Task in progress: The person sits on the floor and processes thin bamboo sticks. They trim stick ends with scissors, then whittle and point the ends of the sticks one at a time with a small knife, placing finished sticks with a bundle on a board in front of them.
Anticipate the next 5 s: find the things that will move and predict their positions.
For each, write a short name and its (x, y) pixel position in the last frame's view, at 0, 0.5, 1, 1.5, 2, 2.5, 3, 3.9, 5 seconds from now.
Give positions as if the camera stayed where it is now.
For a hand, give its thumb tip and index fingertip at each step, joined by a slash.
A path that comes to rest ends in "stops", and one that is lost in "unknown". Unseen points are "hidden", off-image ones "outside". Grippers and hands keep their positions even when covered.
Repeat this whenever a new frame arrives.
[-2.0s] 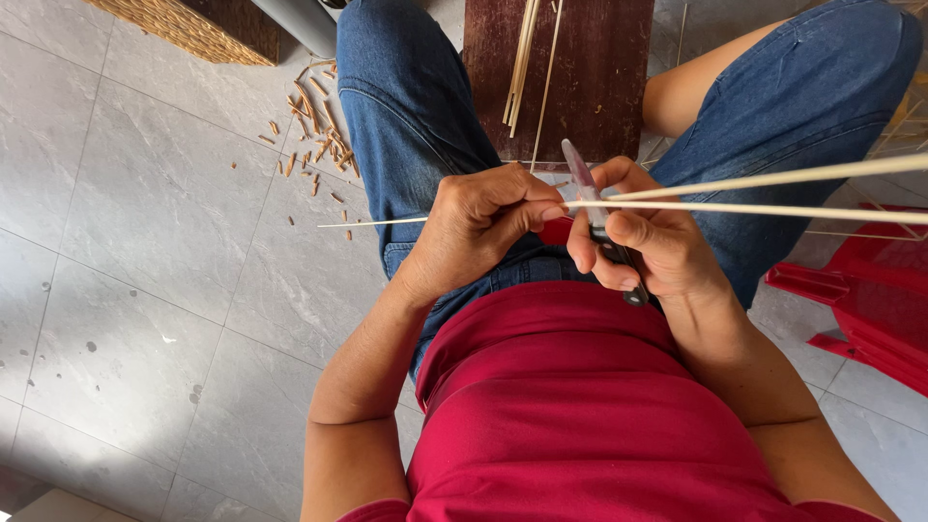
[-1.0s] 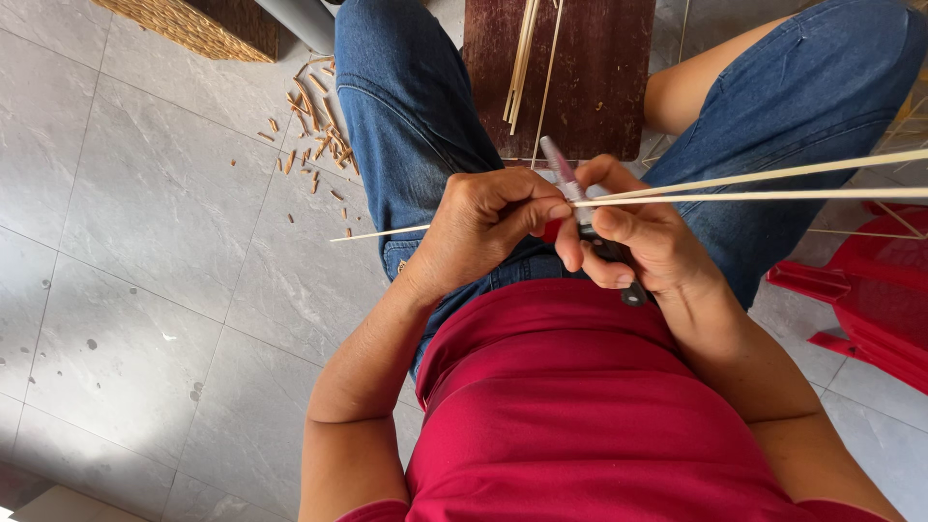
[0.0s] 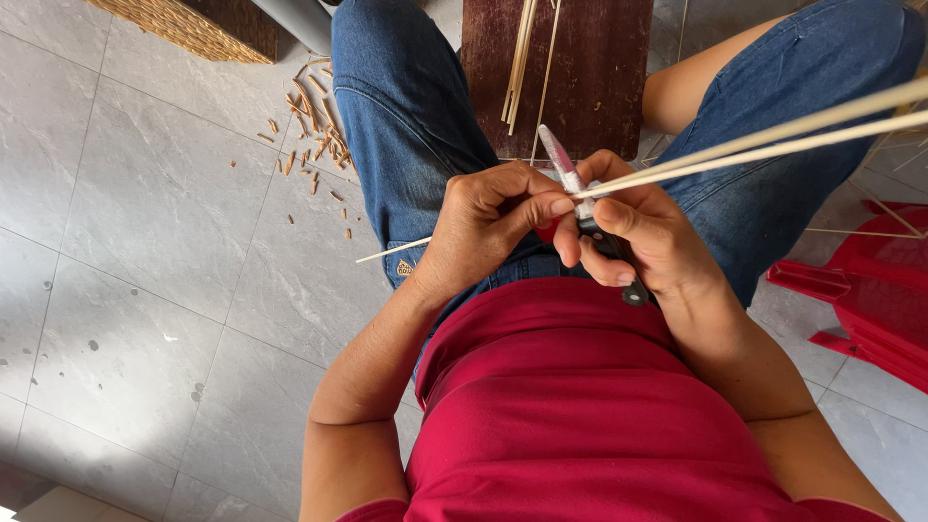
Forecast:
small knife with black handle: (587, 218) (596, 236) (585, 232) (805, 76) (721, 101) (628, 128) (619, 240) (624, 242) (597, 248)
thin bamboo stick: (624, 183) (619, 193) (619, 182) outside (579, 77) (594, 121) (649, 187) (624, 210) (602, 208)
left hand: (562, 201)/(565, 201) (554, 208)/(557, 204) (554, 202)/(559, 202) (504, 159)/(488, 101) (456, 96)/(494, 78) (551, 181)/(581, 162) (545, 257)/(561, 283) (533, 294)/(551, 293) (526, 284)/(546, 275)
right hand: (609, 202)/(576, 193) (614, 217)/(569, 191) (599, 214)/(570, 200) (846, 52)/(832, 26) outside (603, 149)/(637, 55) (615, 247)/(612, 202) (617, 250)/(612, 222) (591, 250)/(586, 227)

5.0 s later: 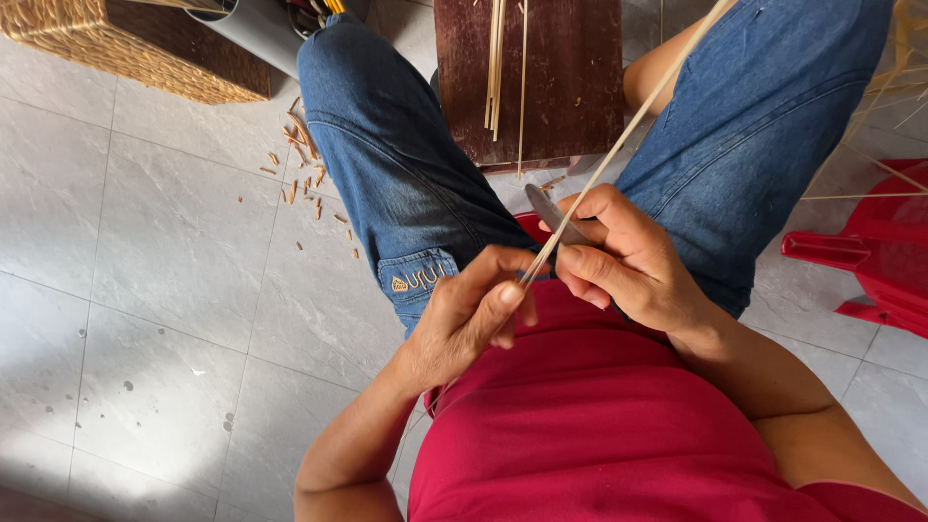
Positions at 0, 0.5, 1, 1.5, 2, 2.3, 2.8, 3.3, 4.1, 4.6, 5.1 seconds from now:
small knife with black handle: (577, 244) (582, 240) (545, 259) (581, 229) (558, 251) (570, 233) (644, 157) (608, 172) (591, 175) outside outside
thin bamboo stick: (577, 203) (564, 222) (528, 255) (521, 271) (515, 276) (500, 303) (451, 322) (472, 213) (511, 207) (410, 198) (385, 197)
thin split bamboo strip: hidden hidden hidden hidden hidden hidden hidden hidden (642, 153) (741, 114) (774, 61)
left hand: (511, 287)/(531, 276) (514, 287)/(523, 294) (503, 279)/(517, 283) (503, 287)/(516, 293) (512, 282)/(520, 284) (503, 300)/(511, 303) (462, 303)/(475, 308) (476, 206)/(490, 198) (514, 208)/(514, 202) (413, 185)/(413, 178) (379, 174)/(384, 164)
right hand: (572, 246)/(564, 224) (577, 238)/(564, 218) (549, 262)/(538, 241) (574, 227)/(559, 215) (552, 248)/(534, 237) (564, 221)/(538, 224) (634, 143)/(612, 124) (588, 180)/(578, 173) (550, 169)/(566, 165) outside outside

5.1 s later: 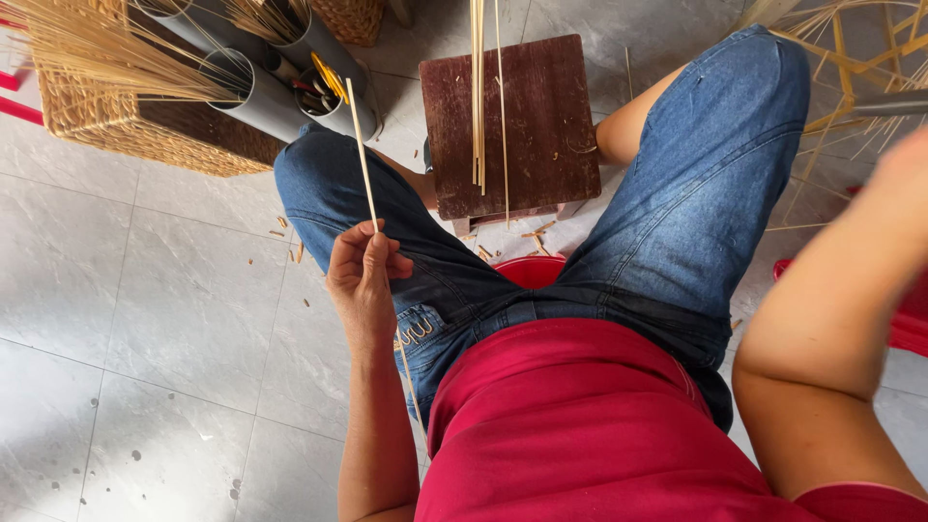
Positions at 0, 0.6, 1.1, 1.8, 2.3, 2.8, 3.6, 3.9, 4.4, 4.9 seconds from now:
small knife with black handle: (902, 104) (719, 100) (550, 144) (535, 178) (612, 201) (581, 245) (722, 198) (735, 181) (559, 223) (570, 161)
thin bamboo stick: (381, 254) (388, 259) (396, 256) (411, 261) (466, 270) (438, 273) (566, 188) (491, 163) (481, 174) (538, 170)
thin split bamboo strip: (682, 130) (701, 63) (571, 53) (523, 118) stops
left hand: (376, 233)/(380, 224) (385, 235)/(389, 226) (391, 230)/(396, 220) (412, 230)/(418, 222) (470, 279)/(462, 250) (478, 263)/(478, 240) (418, 296)/(425, 279) (369, 304)/(376, 297) (455, 249)/(466, 238) (475, 278)/(484, 269)
right hand: (924, 18)/outside (694, 62)/(718, 45) (557, 158)/(565, 75) (531, 196)/(518, 166) (544, 217)/(538, 211) (589, 243)/(532, 207) (744, 100)/(717, 63) (743, 91)/(713, 67) (550, 221)/(564, 120) (573, 178)/(571, 133)

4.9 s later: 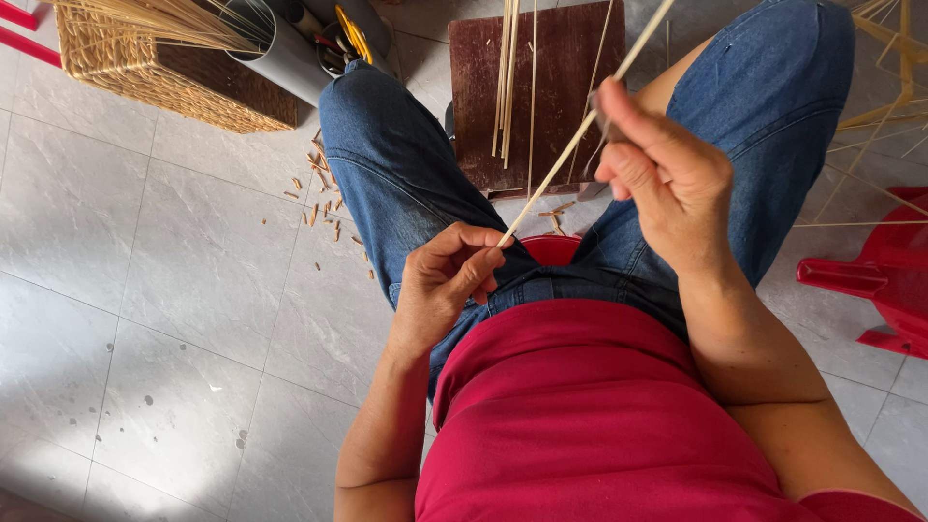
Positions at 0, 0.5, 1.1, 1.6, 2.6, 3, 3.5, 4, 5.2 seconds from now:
small knife with black handle: (609, 133) (535, 285) (596, 279) (592, 256) (572, 301) (565, 306) (562, 302) (566, 302) (558, 286)
thin bamboo stick: (573, 142) (484, 131) (305, 157) (447, 212) (421, 300) (411, 300) (412, 294) (413, 294) (435, 276)
left hand: (495, 253)/(505, 244) (466, 190)/(480, 180) (293, 162)/(292, 148) (397, 224)/(411, 229) (521, 251)/(512, 228) (518, 251)/(510, 229) (518, 243)/(512, 218) (510, 246)/(513, 223) (512, 238)/(507, 217)
right hand: (610, 153)/(615, 102) (533, 295)/(498, 273) (599, 291)/(555, 253) (585, 247)/(552, 198) (586, 275)/(535, 224) (576, 278)/(528, 233) (570, 275)/(522, 230) (570, 269)/(525, 237) (559, 247)/(515, 218)

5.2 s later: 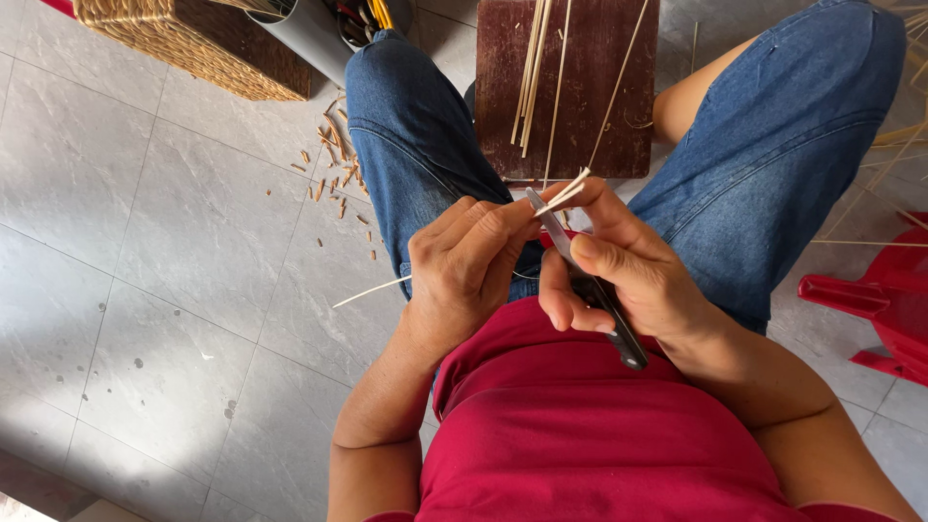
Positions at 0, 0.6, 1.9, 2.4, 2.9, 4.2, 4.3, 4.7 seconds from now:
small knife with black handle: (581, 276) (580, 265) (613, 166) (608, 218) (588, 222) (644, 189) (654, 175) (596, 218)
thin bamboo stick: (457, 255) (437, 231) (579, 143) (614, 172) (588, 180) (592, 198) (586, 206) (567, 211)
left hand: (539, 223)/(538, 201) (565, 166)/(554, 152) (551, 186)/(574, 206) (558, 250)/(576, 266) (535, 282)/(554, 288) (522, 291)/(534, 310) (513, 299)/(525, 317) (515, 244)/(555, 252)
right hand: (587, 236)/(544, 203) (568, 207)/(520, 163) (591, 174)/(623, 113) (605, 227)/(598, 170) (594, 234)/(574, 191) (635, 176)/(625, 136) (648, 169)/(642, 124) (585, 220)/(576, 186)

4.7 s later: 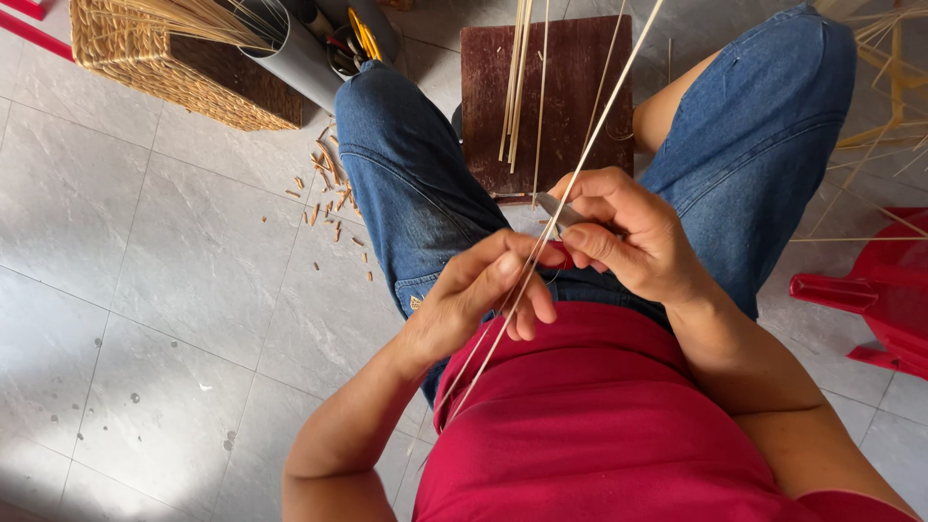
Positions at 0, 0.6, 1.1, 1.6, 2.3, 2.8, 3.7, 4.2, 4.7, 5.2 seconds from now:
small knife with black handle: (583, 226) (610, 194) (580, 228) (606, 203) (710, 141) (589, 218) (595, 187) (622, 123) (647, 65) (711, 86)
thin bamboo stick: (554, 220) (552, 236) (543, 245) (536, 272) (503, 308) (528, 231) (523, 196) (483, 156) (486, 157) (593, 128)
thin split bamboo strip: hidden hidden hidden hidden hidden (537, 220) (572, 157) (600, 104) (626, 57) (617, 63)
left hand: (506, 254)/(546, 261) (516, 290)/(525, 300) (524, 251)/(550, 256) (526, 279)/(534, 283) (502, 304)/(508, 312) (524, 230)/(528, 232) (524, 199)/(527, 195) (484, 167)/(489, 161) (490, 163)/(493, 161) (500, 223)/(504, 221)
right hand: (572, 228)/(561, 196) (603, 192)/(589, 156) (572, 234)/(557, 198) (599, 203)/(583, 168) (706, 107)/(694, 94) (551, 208)/(550, 209) (564, 163)/(558, 168) unknown

